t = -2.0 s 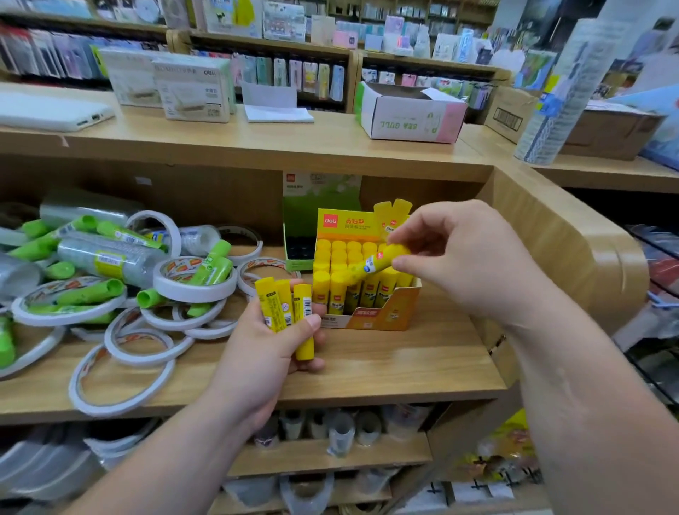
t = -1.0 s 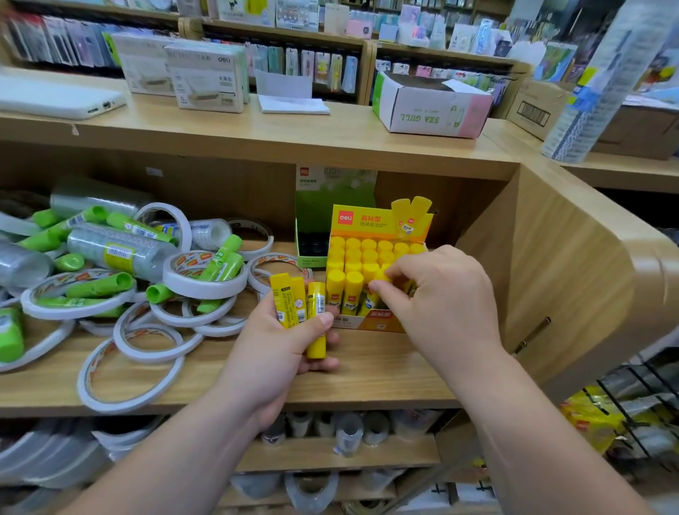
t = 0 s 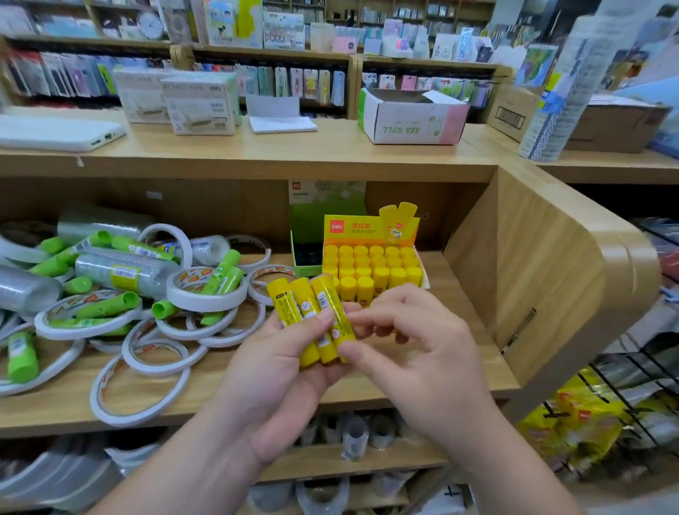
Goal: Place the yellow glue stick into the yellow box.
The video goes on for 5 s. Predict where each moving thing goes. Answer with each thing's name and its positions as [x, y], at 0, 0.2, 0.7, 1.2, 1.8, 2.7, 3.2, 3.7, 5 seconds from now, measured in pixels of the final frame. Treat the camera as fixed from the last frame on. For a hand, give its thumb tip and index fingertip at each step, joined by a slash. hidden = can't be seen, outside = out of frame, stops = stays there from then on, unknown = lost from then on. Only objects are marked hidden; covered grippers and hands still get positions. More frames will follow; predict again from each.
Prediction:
yellow glue stick: [333, 313] [351, 319] [386, 325] [368, 308] [378, 292] stops
yellow glue stick: [313, 319] [328, 324] [335, 345] [311, 331] [302, 328] [371, 300] [420, 279] [392, 307] [395, 290]
yellow glue stick: [292, 320] [302, 323] [309, 326] [295, 310] [285, 314] [319, 315] [343, 317] [337, 293] [303, 314]
left hand: [336, 316]/[349, 293] [350, 312]/[356, 290] [359, 330]/[356, 313] [331, 310]/[342, 312] [314, 307]/[322, 310] unknown
right hand: [345, 341]/[352, 318] [359, 364]/[363, 324] [406, 327]/[410, 312] [391, 309]/[396, 284] [381, 294]/[381, 284] [417, 344]/[416, 320] [452, 274]/[441, 265] [385, 324]/[372, 281] [395, 283]/[400, 284]

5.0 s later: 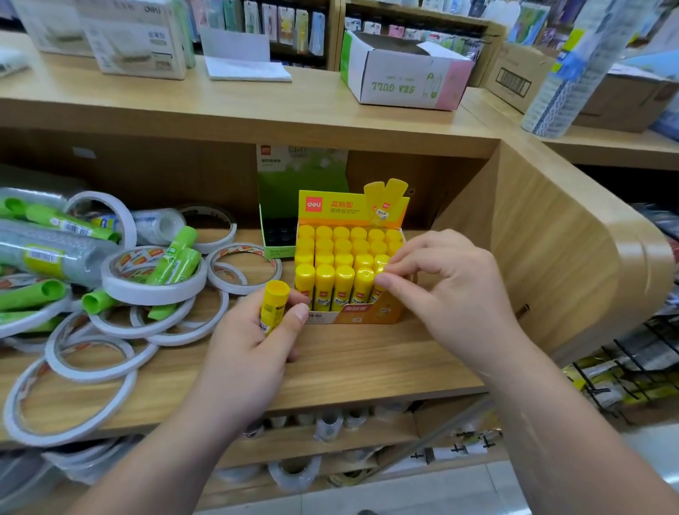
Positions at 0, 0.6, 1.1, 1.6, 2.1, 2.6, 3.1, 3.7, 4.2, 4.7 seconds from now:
yellow glue stick: [273, 308] [346, 301] [386, 280] [377, 309] [429, 254] [415, 246] [400, 268] [402, 269] [402, 269] hidden
yellow display box: [349, 268] [349, 268] [349, 268] [349, 268] [349, 268] [349, 268] [349, 268] [349, 268] [358, 266] [410, 255]
left hand: [301, 303]/[310, 304] [380, 305]/[392, 313] [370, 299]/[362, 272] [365, 283]/[372, 251] [312, 296]/[303, 263] [309, 310]/[302, 263] [314, 316]/[304, 264] [314, 316]/[303, 266] [324, 304]/[319, 270] [381, 286]/[366, 243]
right hand: [380, 275]/[385, 276] [380, 286]/[372, 266] [419, 271]/[422, 233] [370, 305]/[368, 258] [432, 246]/[448, 223] [423, 243]/[432, 223] [406, 274]/[406, 262] [428, 285]/[407, 266] [383, 311]/[409, 277] [428, 295]/[463, 250]

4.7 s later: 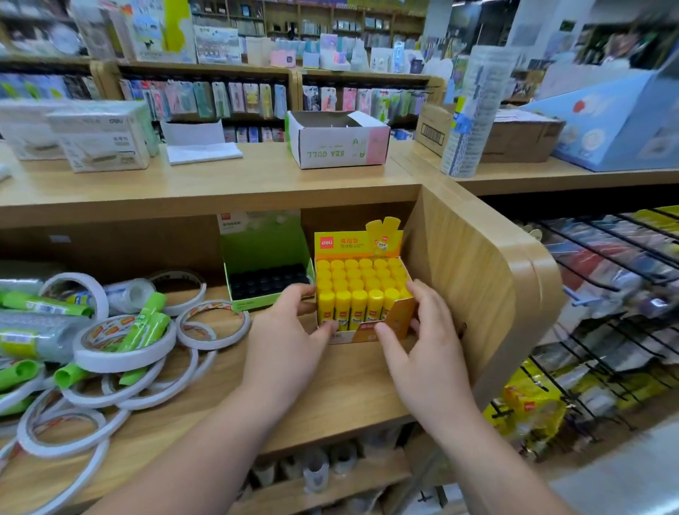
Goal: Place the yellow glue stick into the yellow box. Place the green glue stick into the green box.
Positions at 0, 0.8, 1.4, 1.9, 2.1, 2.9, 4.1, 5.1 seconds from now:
yellow display box: [363, 290] [367, 262] [357, 253] [357, 254] [355, 254] [343, 259] [358, 249] [352, 241]
green display box: [265, 265] [268, 260] [265, 272] [265, 293] [257, 294] [244, 281] [263, 285] [336, 316]
left hand: [339, 322]/[321, 285] [293, 308]/[281, 280] [272, 313]/[279, 315] [273, 343]/[281, 339] [267, 344]/[273, 344] [259, 328]/[264, 325] [278, 332]/[285, 327] [275, 389]/[247, 346]
right hand: [380, 325]/[405, 280] [341, 330]/[335, 280] [333, 315]/[343, 269] [344, 299]/[369, 247] [348, 290]/[364, 247] [357, 288]/[371, 259] [340, 285]/[334, 249] [323, 339]/[317, 311]

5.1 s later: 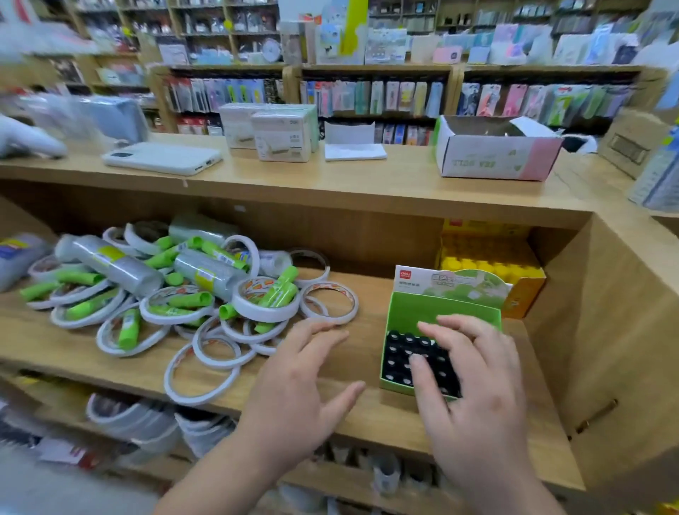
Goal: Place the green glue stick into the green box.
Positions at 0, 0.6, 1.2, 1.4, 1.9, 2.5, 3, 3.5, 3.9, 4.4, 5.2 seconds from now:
green display box: [440, 334] [455, 345] stops
green glue stick: [278, 288] [278, 292] [276, 259] [231, 261] [186, 294] [177, 346] [124, 342] [112, 308] [71, 299] [44, 304] [37, 310]
green glue stick: [277, 307] [277, 307] [277, 307] [277, 307] [267, 305] [192, 336] [133, 333] [118, 300] [73, 295] [45, 297] [34, 313]
green glue stick: [229, 311] [229, 311] [229, 311] [229, 311] [229, 311] [227, 309] [226, 307] [94, 271] [86, 277] [55, 286] [45, 295]
green glue stick: [191, 301] [191, 301] [191, 301] [191, 301] [191, 301] [191, 301] [191, 301] [188, 299] [185, 298] [182, 297] [59, 310]
left hand: [364, 384]/[349, 335] [233, 310]/[239, 297] [216, 274]/[229, 253] [232, 253]/[245, 244] [181, 280]/[189, 282] [185, 330]/[214, 320] [125, 329]/[159, 318] [112, 286]/[154, 284] [73, 280]/[111, 279] [40, 289]/[86, 288] [39, 296]/[77, 297]
right hand: [421, 354]/[422, 325] [275, 270]/[294, 253] [279, 238]/[289, 229] [230, 240]/[239, 227] [255, 291]/[280, 289] [186, 308]/[202, 298] [224, 316]/[226, 300] [109, 290]/[116, 268] [98, 292]/[104, 292] [173, 290]/[180, 278] [170, 304]/[171, 294]

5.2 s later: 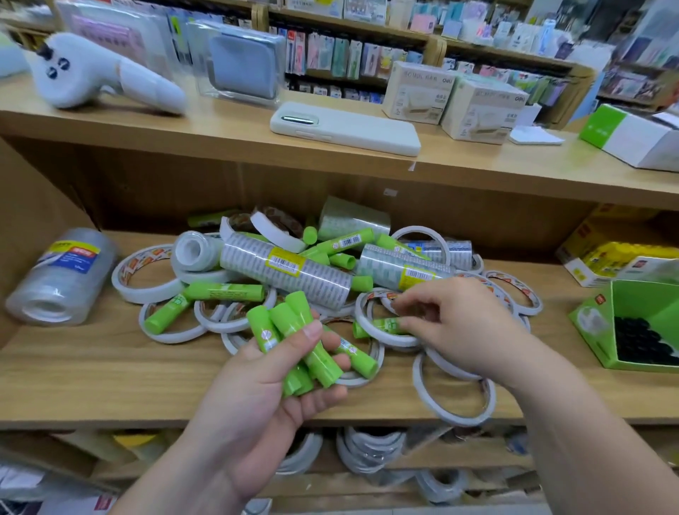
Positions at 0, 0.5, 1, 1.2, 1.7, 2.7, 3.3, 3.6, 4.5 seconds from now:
green glue stick: [274, 348] [276, 354] [283, 355] [276, 363] [226, 371] [117, 383] [60, 410] [157, 379] [645, 396]
green glue stick: [307, 344] [308, 350] [309, 354] [304, 361] [256, 368] [152, 376] [100, 401] [192, 377] [665, 400]
green glue stick: [380, 327] [413, 303] [352, 311] [322, 341] [285, 345] [199, 345] [150, 367] [238, 349] [656, 382]
green glue stick: [353, 356] [353, 356] [353, 356] [351, 354] [345, 350] [176, 347] [126, 369] [217, 350] [658, 377]
green glue stick: [225, 292] [225, 292] [225, 292] [225, 292] [225, 292] [225, 292] [213, 281] [312, 303] outside
thin white tape roll: [393, 319] [411, 314] [365, 327] [349, 331] stops
left hand: [324, 332]/[334, 323] [327, 337]/[339, 330] [332, 335]/[345, 316] [326, 336]/[342, 325] [284, 345]/[293, 328] [180, 348]/[198, 319] [129, 372]/[157, 341] [223, 363]/[238, 327] outside/[657, 368]
right hand: [398, 315]/[388, 303] [416, 307]/[416, 292] [342, 333]/[369, 328] [330, 347]/[336, 358] [347, 391]/[339, 342] [217, 323]/[213, 334] [208, 294]/[205, 270] [306, 305]/[291, 237] outside

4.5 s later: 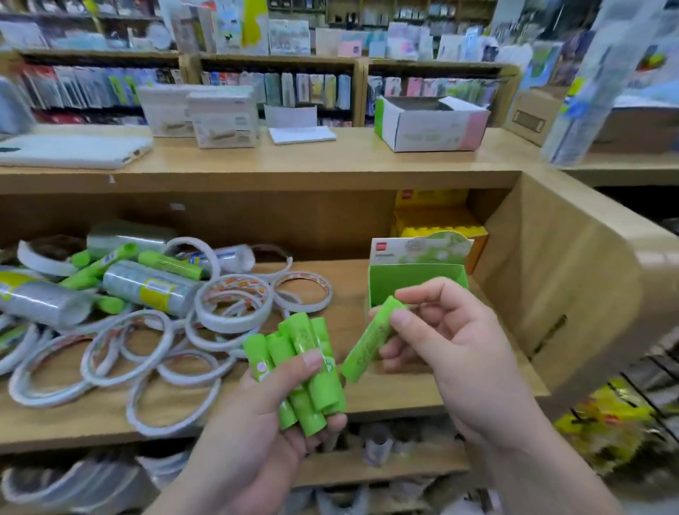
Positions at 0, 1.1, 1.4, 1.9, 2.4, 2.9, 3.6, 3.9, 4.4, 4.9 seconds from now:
green glue stick: [269, 380] [307, 334] [307, 335] [310, 334] stops
green glue stick: [296, 382] [329, 333] [329, 334] [332, 334] [334, 332] [329, 339] [332, 341] [334, 343] stops
green glue stick: [328, 364] [353, 314] [353, 316] [358, 316] [359, 315] [357, 320] [354, 321] [357, 322] [355, 322] [362, 324]
green glue stick: [312, 359] [344, 317] [343, 317] [347, 317] [347, 317] [357, 308] [420, 282] [400, 286] [391, 289] [395, 291]
green glue stick: [372, 339] [382, 291] stops
left hand: [348, 400]/[338, 350] [353, 313]/[348, 300] [353, 315]/[347, 302] [356, 316]/[351, 298] [357, 317]/[355, 301] [357, 320]/[356, 305] [365, 329]/[347, 305] [368, 329]/[349, 301] [368, 329]/[349, 300] [370, 329]/[358, 308]
right hand: [393, 315]/[398, 303] [379, 271]/[398, 280] [382, 272]/[388, 275] [385, 275]/[385, 277] [392, 297]/[385, 277] [372, 328]/[364, 321] [433, 270]/[435, 254] [407, 271]/[406, 265] [396, 276]/[393, 273] [402, 291]/[398, 261]

